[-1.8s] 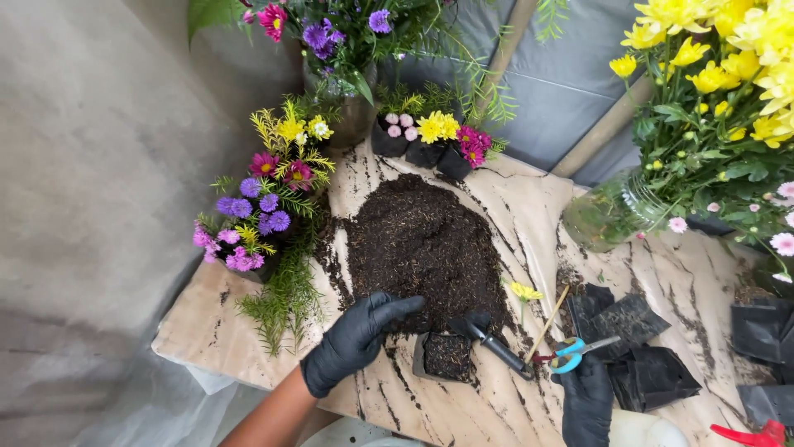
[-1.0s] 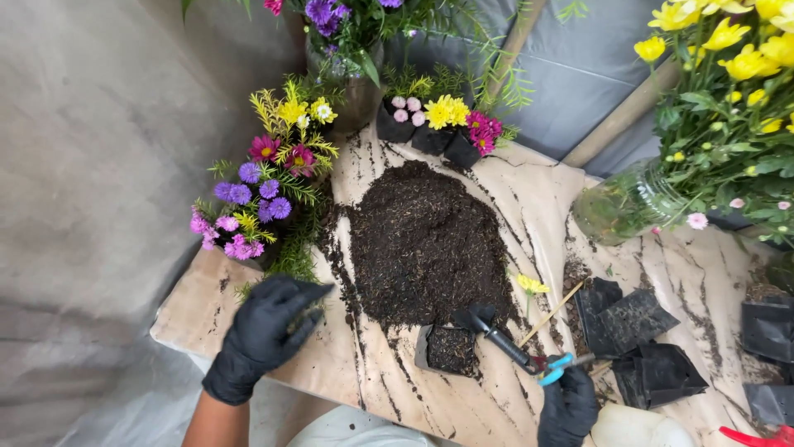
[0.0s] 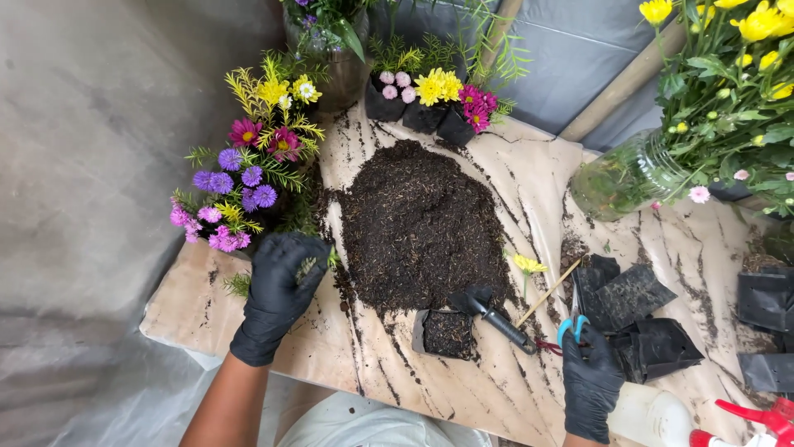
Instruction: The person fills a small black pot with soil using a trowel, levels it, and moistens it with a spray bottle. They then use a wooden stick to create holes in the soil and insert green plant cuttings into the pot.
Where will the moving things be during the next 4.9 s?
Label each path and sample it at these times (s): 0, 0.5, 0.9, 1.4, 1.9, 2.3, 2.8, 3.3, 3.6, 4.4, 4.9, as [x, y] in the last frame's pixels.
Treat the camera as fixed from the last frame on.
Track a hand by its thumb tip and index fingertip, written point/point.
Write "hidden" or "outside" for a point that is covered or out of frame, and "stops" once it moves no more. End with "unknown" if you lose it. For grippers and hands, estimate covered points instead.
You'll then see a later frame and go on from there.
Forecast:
blue-handled scissors: [574, 323] [546, 320] [554, 319] stops
green needle-leaved sprig: [318, 262] [366, 277] [433, 293] [487, 286] [488, 288] [498, 291] [523, 298] [521, 296] [561, 296] [550, 301] [449, 237]
green needle-leaved sprig: hidden hidden hidden hidden hidden [471, 251] [393, 216] [376, 307] stops
left hand: [325, 264]/[324, 254] [356, 255]/[359, 237] [426, 268]/[435, 253] [478, 344]/[468, 244] [434, 303]/[456, 269] [425, 289]/[434, 258] [398, 265]/[386, 219] [457, 317]/[465, 289] [450, 301]/[461, 292] [489, 336]/[510, 316] [445, 294]/[457, 280]
right hand: [569, 336]/[584, 328] [563, 334]/[570, 319] [472, 327]/[477, 297] [487, 310]/[490, 271] [507, 295]/[504, 276] [521, 285]/[518, 271] [548, 284]/[542, 273] [543, 289]/[541, 278] [590, 293]/[596, 278] [568, 308]/[579, 291] [561, 337]/[567, 337]

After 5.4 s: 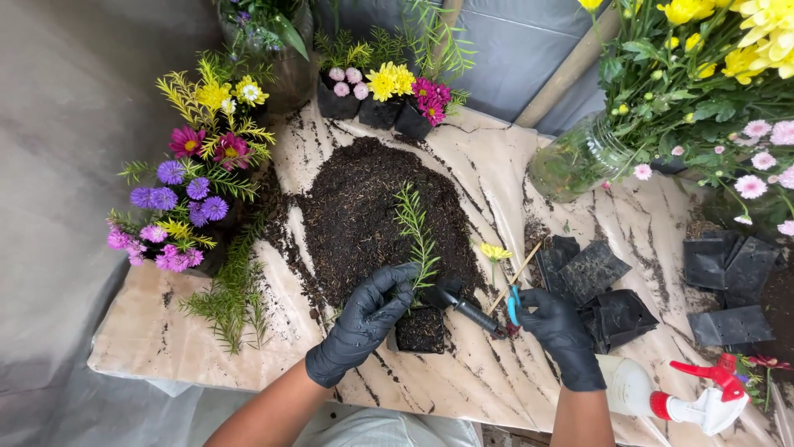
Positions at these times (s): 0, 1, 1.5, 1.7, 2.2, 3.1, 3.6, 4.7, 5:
blue-handled scissors: [512, 300] [494, 328] [484, 332] [498, 342] [486, 337] [484, 332] [523, 316] stops
green needle-leaved sprig: [417, 240] [455, 275] [455, 285] [455, 286] [458, 293] [455, 286] [397, 276] [395, 302] [393, 300]
left hand: [405, 301]/[419, 271] [398, 309]/[430, 285] [397, 320]/[436, 290] [400, 313]/[431, 289] [397, 320]/[437, 292] [414, 322]/[432, 285] [388, 290]/[389, 248] [405, 316]/[382, 256] [400, 311]/[377, 254]
right hand: [517, 315]/[514, 301] [510, 351]/[499, 330] [496, 354]/[488, 341] [515, 366]/[504, 345] [502, 360]/[490, 342] [500, 353]/[489, 340] [525, 325]/[529, 317] [435, 337]/[437, 324] [444, 337]/[446, 327]

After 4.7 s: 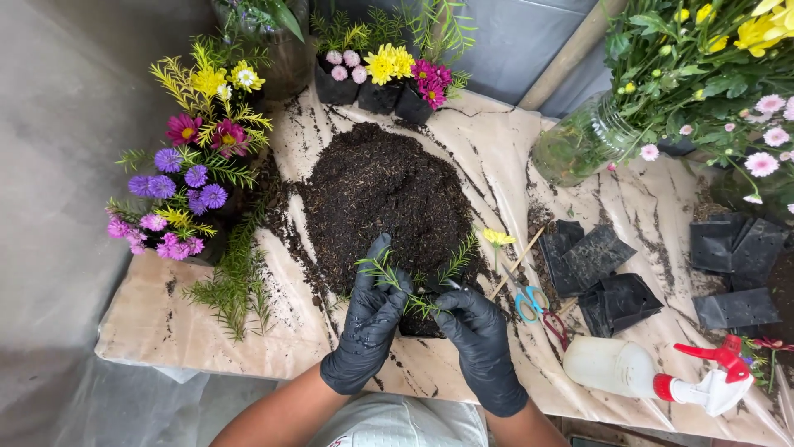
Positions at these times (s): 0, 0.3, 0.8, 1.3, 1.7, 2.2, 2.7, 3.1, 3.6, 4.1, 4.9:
green needle-leaved sprig: [399, 284] [397, 283] [403, 288] [389, 277] [404, 276] [426, 273] [429, 274] [428, 274] [430, 275] [425, 276] [421, 278]
left hand: [409, 298]/[386, 238] [404, 293]/[381, 236] [415, 300]/[395, 245] [398, 285]/[374, 229] [405, 293]/[394, 237] [417, 286]/[409, 231] [417, 289]/[414, 234] [415, 287]/[413, 237] [414, 286]/[412, 238] stops
right hand: [439, 320]/[441, 307] [448, 320]/[450, 310] [443, 325]/[442, 313] [463, 320]/[463, 307] [472, 310]/[465, 301] [422, 307]/[425, 291] [423, 301]/[427, 290] [423, 301]/[427, 292] [419, 302]/[425, 294] [415, 305]/[421, 294] [414, 307]/[423, 297]

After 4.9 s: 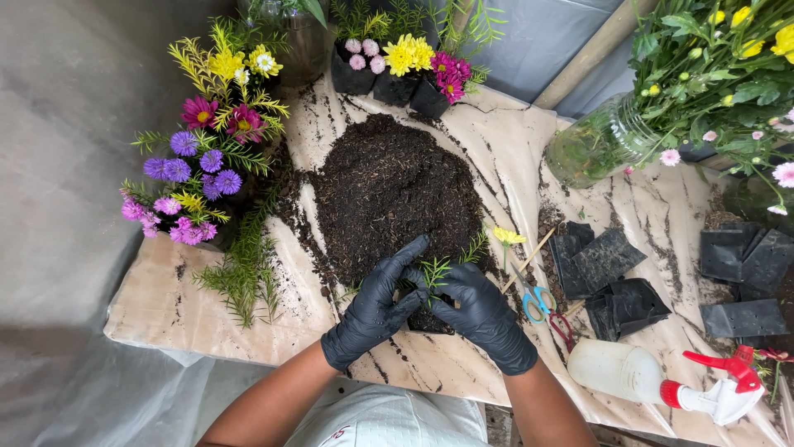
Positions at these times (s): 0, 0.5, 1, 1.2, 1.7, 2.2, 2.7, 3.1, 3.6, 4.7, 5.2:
short green sprig tip: [474, 250] [474, 250] [474, 250] [474, 250] [474, 250] [474, 250] [474, 250] [474, 250] [470, 254] [460, 275] [442, 280]
left hand: [423, 285]/[420, 236] [423, 285]/[419, 236] [423, 288]/[420, 238] [422, 288]/[417, 240] [423, 292]/[416, 245] [424, 293]/[419, 249] [424, 294]/[421, 248] [405, 290]/[398, 245] [391, 292]/[393, 257] [421, 286]/[409, 226] [418, 287]/[406, 231]
right hand: [423, 303]/[432, 293] [422, 306]/[438, 298] [419, 305]/[433, 296] [418, 306]/[432, 298] [420, 305]/[435, 302] [423, 303]/[438, 302] [424, 305]/[439, 301] [480, 272]/[484, 263] [467, 274]/[458, 255] [454, 291]/[459, 269] [436, 289]/[442, 274]

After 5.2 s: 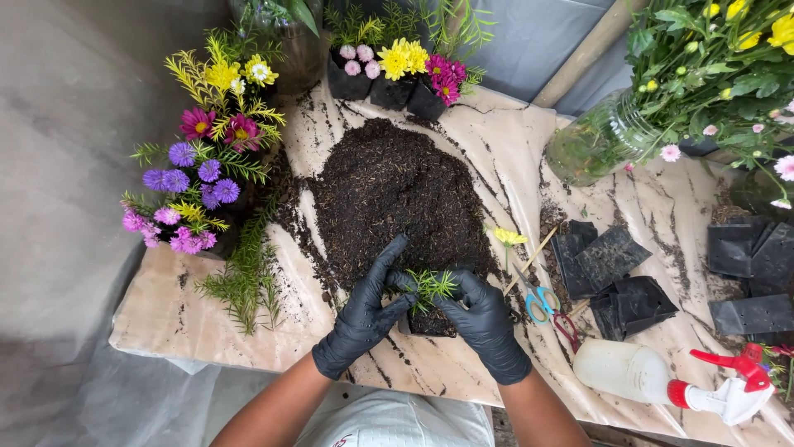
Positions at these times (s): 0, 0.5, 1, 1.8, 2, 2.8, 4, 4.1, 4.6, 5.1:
green needle-leaved sprig: [348, 295] [348, 295] [348, 295] [348, 295] [348, 295] [348, 295] [375, 281] [375, 279] [369, 224] [407, 160]
left hand: [415, 292]/[401, 237] [415, 293]/[402, 237] [418, 297]/[403, 233] [414, 297]/[404, 238] [419, 298]/[408, 237] [425, 304]/[409, 235] [333, 294]/[342, 275] [332, 291]/[340, 274] [328, 258]/[321, 227] [390, 229]/[378, 181]
right hand: [434, 294]/[440, 279] [430, 294]/[435, 281] [427, 300]/[429, 286] [426, 302]/[425, 280] [425, 303]/[425, 283] [426, 312]/[424, 271] [524, 301]/[521, 284] [529, 299]/[518, 272] [539, 312]/[538, 289] [539, 310]/[549, 299]

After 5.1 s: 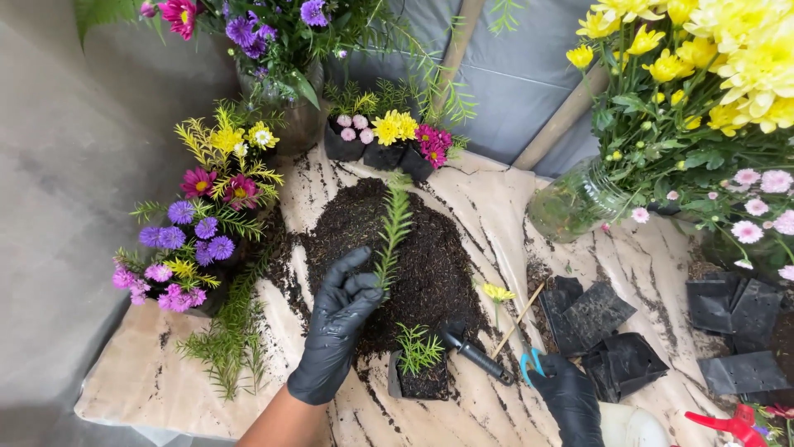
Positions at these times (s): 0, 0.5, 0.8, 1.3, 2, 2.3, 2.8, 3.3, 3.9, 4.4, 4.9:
blue-handled scissors: [530, 361] [514, 365] [491, 368] [501, 355] [496, 353] [494, 355] [495, 359] [498, 356] [492, 345] stops
green needle-leaved sprig: [393, 233] [448, 283] [455, 290] [457, 284] [457, 295] [459, 300] [458, 298] [452, 273] [460, 280] [455, 286] [458, 291]
left hand: [378, 299]/[367, 252] [399, 315]/[389, 262] [400, 320]/[388, 264] [402, 311]/[391, 262] [409, 328]/[398, 286] [404, 331]/[399, 285] [401, 332]/[418, 289] [400, 329]/[417, 284] [402, 331]/[420, 288] [400, 332]/[418, 293] [401, 332]/[421, 296]
right hand: [533, 376]/[542, 364] [511, 384]/[500, 358] [500, 401]/[484, 364] [510, 375]/[488, 351] [499, 363]/[484, 346] [495, 370]/[483, 346] [499, 382]/[493, 346] [506, 372]/[495, 349] [503, 362]/[494, 339] [505, 367]/[495, 342] [507, 368]/[499, 343]

